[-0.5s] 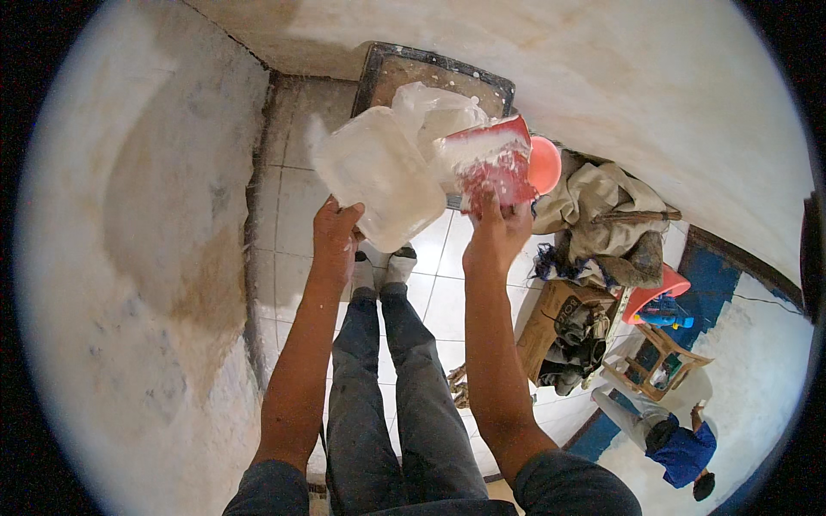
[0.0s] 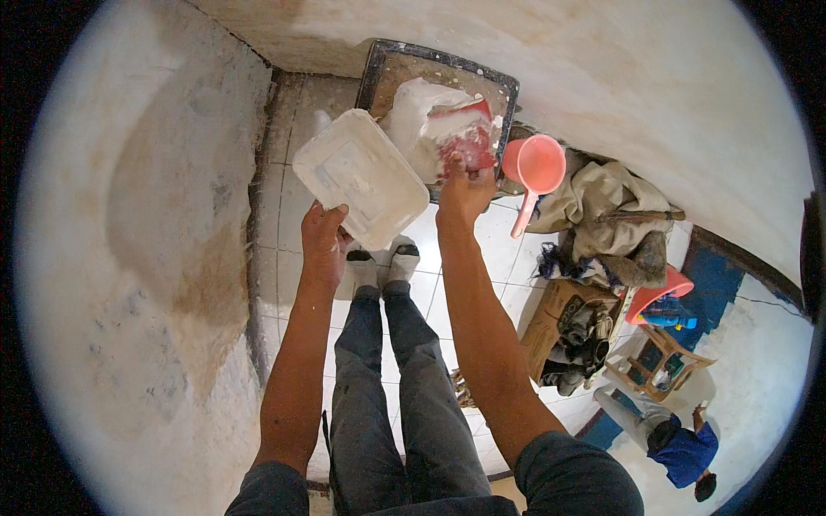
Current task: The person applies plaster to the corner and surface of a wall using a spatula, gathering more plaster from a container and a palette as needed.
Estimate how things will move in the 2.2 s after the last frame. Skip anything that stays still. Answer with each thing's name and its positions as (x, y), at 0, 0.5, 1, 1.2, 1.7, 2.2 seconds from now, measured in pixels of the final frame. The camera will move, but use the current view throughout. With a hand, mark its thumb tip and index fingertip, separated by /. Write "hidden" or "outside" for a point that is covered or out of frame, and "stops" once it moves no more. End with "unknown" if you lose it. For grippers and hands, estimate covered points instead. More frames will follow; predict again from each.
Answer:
translucent white plastic tray: (360, 178) (366, 174) (393, 180) (389, 173) (241, 218) (123, 476)
red plastic spatula: (462, 138) (494, 164) (468, 191) (440, 177) (73, 222) hidden
left hand: (343, 206)/(343, 186) (348, 202)/(350, 183) (381, 209)/(377, 189) (374, 211)/(372, 187) (236, 300)/(257, 230) (148, 514)/(127, 443)
right hand: (459, 156)/(471, 145) (492, 183)/(498, 176) (475, 223)/(486, 207) (473, 225)/(480, 201) (86, 301)/(206, 125) unknown

